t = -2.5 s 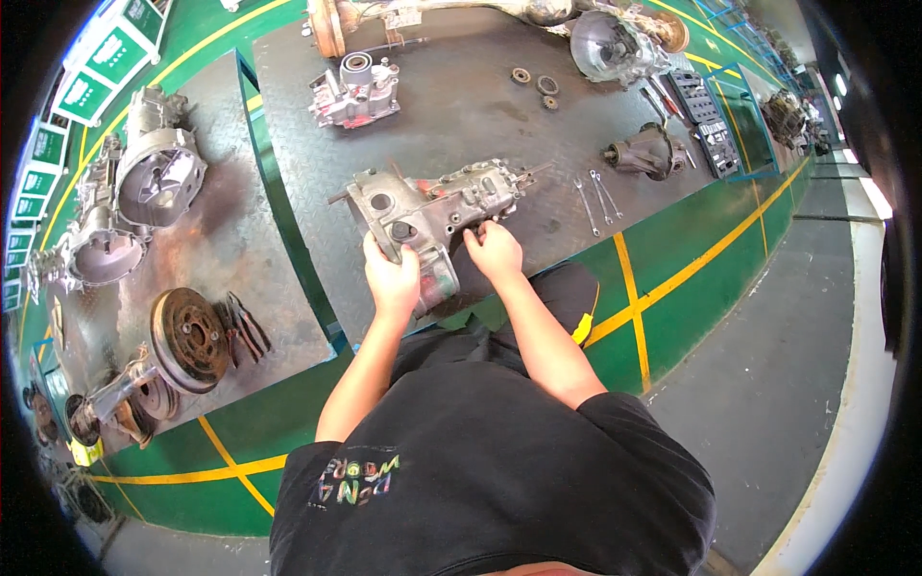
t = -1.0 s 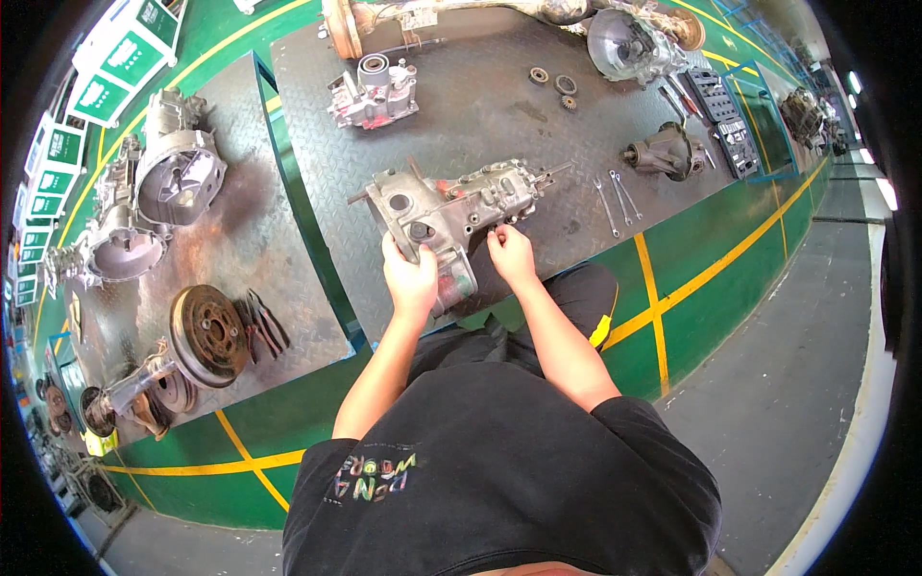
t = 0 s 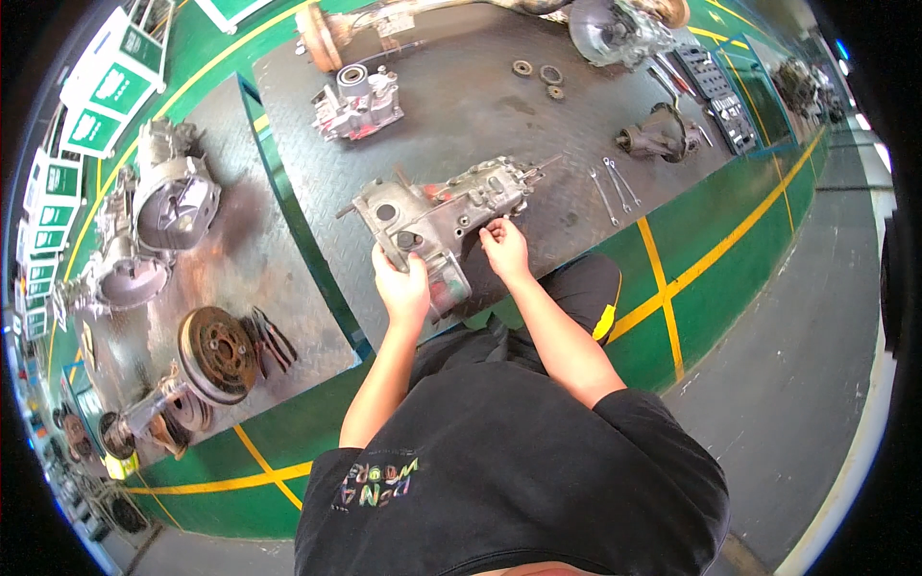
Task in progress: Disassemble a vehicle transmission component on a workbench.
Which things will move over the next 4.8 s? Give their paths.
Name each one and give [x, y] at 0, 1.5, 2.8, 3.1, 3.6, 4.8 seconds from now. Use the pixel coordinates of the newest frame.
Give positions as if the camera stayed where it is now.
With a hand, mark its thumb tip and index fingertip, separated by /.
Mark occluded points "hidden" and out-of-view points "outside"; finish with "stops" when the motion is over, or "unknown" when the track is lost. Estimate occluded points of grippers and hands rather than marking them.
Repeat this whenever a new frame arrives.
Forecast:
grey metal transmission housing: [436, 217] [418, 239] [429, 226] [399, 235] [391, 243] [405, 240]
large silver combination wrench: [604, 196] [604, 196] [604, 196] [604, 196] [604, 196] [638, 184]
medium silver combination wrench: [617, 186] [603, 181] [600, 217] [598, 202] [593, 209] hidden
left hand: [412, 254]/[389, 235] [365, 296]/[342, 279] [372, 256]/[355, 255] [343, 278]/[334, 288] [338, 283]/[331, 308] [352, 280]/[347, 302]
right hand: [482, 227]/[487, 229] [603, 206]/[606, 208] [585, 233]/[585, 235] [592, 215]/[594, 218] [592, 224]/[596, 226] [646, 153]/[639, 170]

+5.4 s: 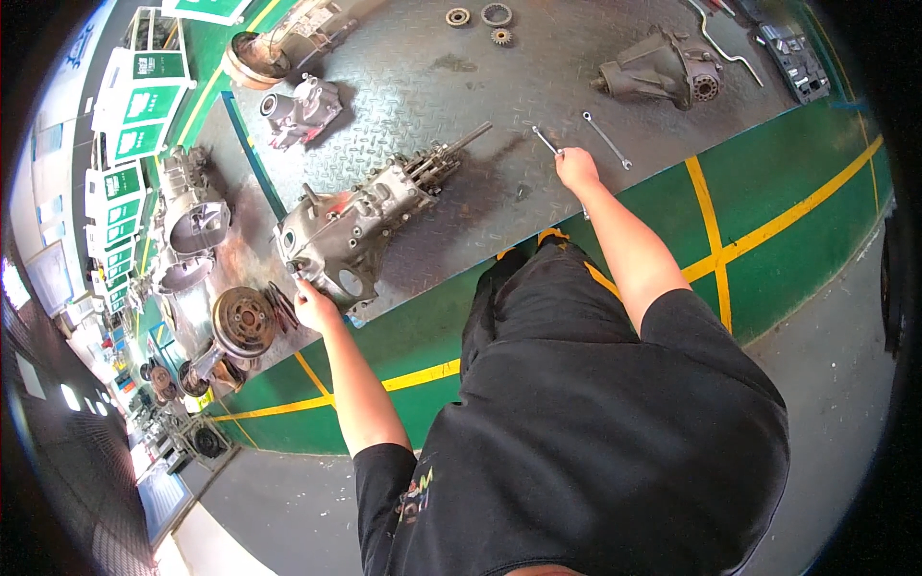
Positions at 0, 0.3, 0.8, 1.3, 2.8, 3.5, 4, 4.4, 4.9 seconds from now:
grey metal transmission housing: [350, 226] [351, 227] [356, 223] [342, 247] [333, 238] stops
large silver combination wrench: [581, 203] [591, 204] [612, 207] [421, 316] [395, 301] [388, 329] [377, 335] [391, 308] [449, 295]
medium silver combination wrench: [547, 143] [550, 141] [566, 146] stops
left hand: [298, 277]/[306, 288] [300, 278]/[308, 289] [301, 270]/[318, 272] [319, 258]/[283, 233] [339, 256]/[334, 237] [346, 257]/[330, 238] [347, 257]/[330, 238] [346, 256]/[331, 240] [349, 261]/[336, 243]
right hand: [555, 155]/[559, 159] [563, 157]/[565, 157] [608, 208]/[608, 205] [425, 320]/[426, 317] [397, 299]/[415, 298] [396, 312]/[406, 326] [388, 311]/[388, 330] [402, 302]/[429, 309] [459, 297]/[471, 298]

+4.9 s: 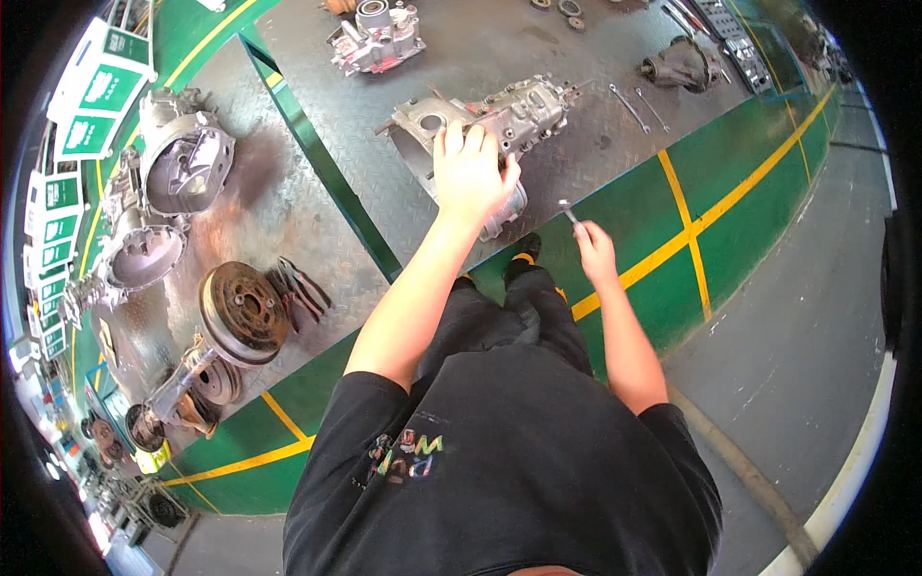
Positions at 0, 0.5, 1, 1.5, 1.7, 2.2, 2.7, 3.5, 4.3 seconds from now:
grey metal transmission housing: [487, 132] [511, 129] [502, 132] [500, 136] [498, 136] [503, 144] [506, 134] [497, 144] [499, 144]
large silver combination wrench: [575, 220] [592, 163] [591, 148] stops
left hand: [509, 158]/[492, 137] [497, 154]/[490, 134] [489, 162]/[476, 149] [486, 151]/[475, 137] [485, 149]/[472, 138] [487, 144]/[475, 138] [500, 147]/[486, 137] [483, 148]/[473, 135] [485, 151]/[474, 137]
right hand: [571, 230]/[575, 234] [588, 163]/[587, 167] [500, 241]/[516, 237] [481, 213]/[485, 228] [474, 218]/[469, 227] [479, 200]/[476, 215] [486, 215]/[491, 219] [479, 228]/[489, 224] [476, 228]/[483, 221]

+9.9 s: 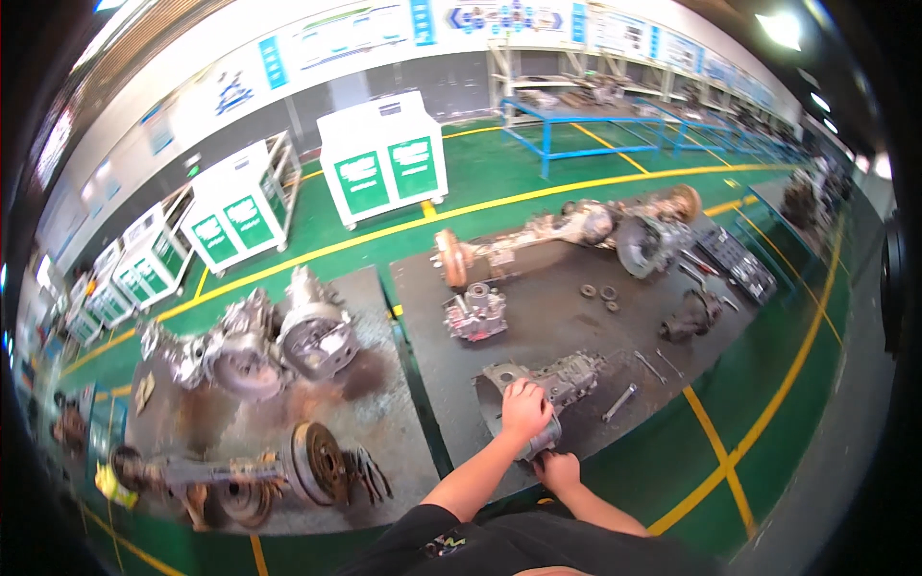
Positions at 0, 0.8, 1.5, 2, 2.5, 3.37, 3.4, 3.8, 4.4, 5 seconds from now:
left hand: [546, 402]/[541, 395] [542, 401]/[539, 393] [537, 400]/[534, 392] [535, 402]/[534, 394] [534, 402]/[533, 392] [533, 402]/[533, 393] [533, 402]/[533, 393] [531, 402]/[531, 393] [533, 402]/[532, 393] [523, 403]/[522, 390]

